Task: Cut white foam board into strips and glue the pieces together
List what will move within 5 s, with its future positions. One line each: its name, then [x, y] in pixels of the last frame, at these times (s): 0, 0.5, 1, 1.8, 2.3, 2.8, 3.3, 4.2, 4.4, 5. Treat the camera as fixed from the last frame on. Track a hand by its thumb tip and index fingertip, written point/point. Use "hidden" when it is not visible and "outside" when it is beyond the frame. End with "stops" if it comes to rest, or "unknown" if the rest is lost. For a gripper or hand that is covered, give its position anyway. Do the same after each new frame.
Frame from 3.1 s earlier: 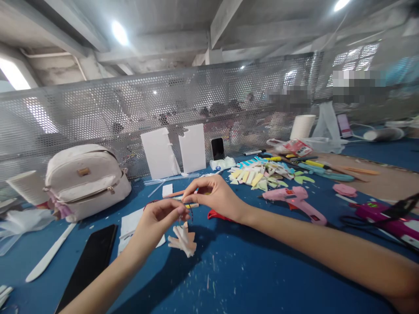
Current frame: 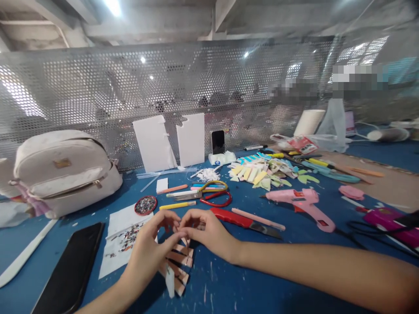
peach foam strip tree with black string and white base: [179, 263] [178, 263] [177, 260] [176, 259] [176, 254] [176, 250] [175, 250] [176, 256] stops
left hand: [182, 228]/[180, 226] [179, 238]/[177, 237] [176, 237]/[179, 239] [174, 233]/[173, 240] [172, 230]/[169, 223] [175, 230]/[169, 221] [176, 234]/[172, 225] [174, 232]/[168, 223] [175, 233]/[170, 224] [174, 229]/[169, 222]
right hand: [176, 233]/[180, 232] [176, 239]/[180, 236] [176, 240]/[179, 235] [173, 243]/[177, 237] [181, 238]/[186, 235] [180, 232]/[183, 233] [180, 235]/[183, 235] [177, 236]/[181, 237] [179, 237]/[182, 237] [176, 231]/[177, 231]

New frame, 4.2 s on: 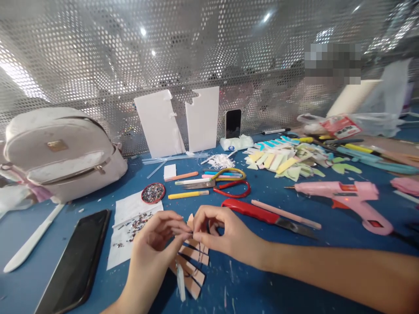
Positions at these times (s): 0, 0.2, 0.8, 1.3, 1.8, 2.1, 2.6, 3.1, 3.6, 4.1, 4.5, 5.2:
left hand: [188, 230]/[180, 219] [189, 232]/[182, 220] [187, 227]/[182, 218] [187, 228]/[181, 218] [186, 235]/[185, 226] [183, 238]/[186, 231] [180, 236]/[184, 229] [183, 232]/[185, 226] [185, 231]/[182, 220] stops
right hand: [192, 236]/[197, 236] [194, 236]/[198, 236] [191, 231]/[191, 229] [189, 238]/[190, 239] [190, 248]/[195, 241] [192, 245]/[198, 242] [192, 236]/[194, 236] [193, 235]/[195, 232] [193, 239]/[196, 235] [193, 228]/[192, 233] [191, 232]/[191, 235] [194, 248]/[192, 240]

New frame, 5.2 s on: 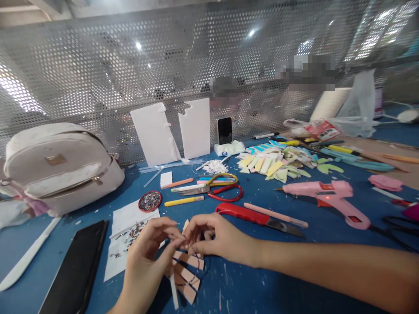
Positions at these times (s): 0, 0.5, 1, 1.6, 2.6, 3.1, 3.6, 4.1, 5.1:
right hand: [188, 252]/[186, 244] [185, 234]/[188, 237] [188, 228]/[191, 241] [185, 242]/[190, 243] [186, 253]/[188, 245] [187, 245]/[192, 241] [186, 242]/[191, 236] [188, 235]/[190, 232] [191, 234]/[189, 232]

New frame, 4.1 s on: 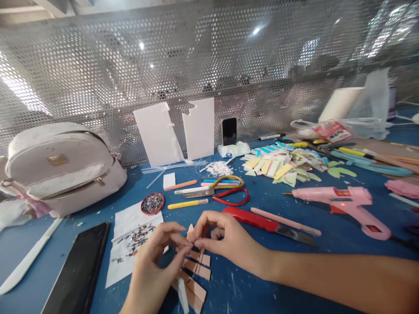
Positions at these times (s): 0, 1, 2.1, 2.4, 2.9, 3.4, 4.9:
right hand: [194, 243]/[195, 239] [196, 241]/[195, 239] [194, 243]/[191, 245] [194, 241]/[193, 244] [191, 252]/[194, 252] [191, 255]/[194, 252] [196, 246]/[193, 245]

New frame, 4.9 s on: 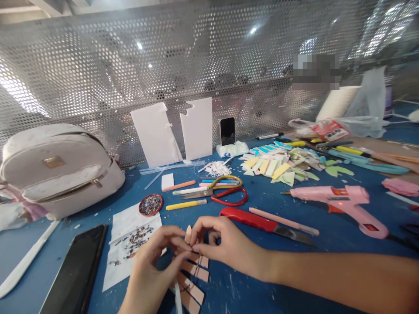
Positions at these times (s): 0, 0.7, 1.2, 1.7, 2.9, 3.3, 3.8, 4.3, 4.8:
peach foam strip tree with black string and white base: [192, 274] [192, 274] [192, 274] [191, 276] [193, 279] [191, 279] [191, 283] [185, 288] [190, 287]
pink hot glue gun: [342, 201] [342, 201] [342, 201] [342, 201] hidden hidden [351, 207] stops
left hand: [184, 248]/[184, 236] [185, 245]/[183, 231] [186, 242]/[183, 227] [186, 241]/[181, 224] [185, 243]/[180, 231] [186, 245]/[178, 232] [183, 249]/[180, 235] [172, 259]/[176, 250] [168, 311]/[200, 293]

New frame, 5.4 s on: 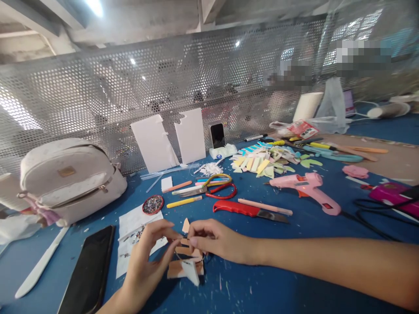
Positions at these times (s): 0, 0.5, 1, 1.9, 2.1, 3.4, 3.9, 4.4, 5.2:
left hand: [172, 239]/[171, 227] [176, 247]/[179, 242] [178, 247]/[184, 243] [177, 243]/[180, 229] [178, 238]/[178, 223] [181, 236]/[177, 221] [182, 237]/[178, 223] [181, 239]/[178, 223] [180, 239]/[177, 224]
right hand: [186, 240]/[194, 250] [187, 237]/[194, 252] [189, 235]/[194, 246] [189, 237]/[191, 240] [188, 239]/[192, 243] [189, 238]/[190, 239] stops

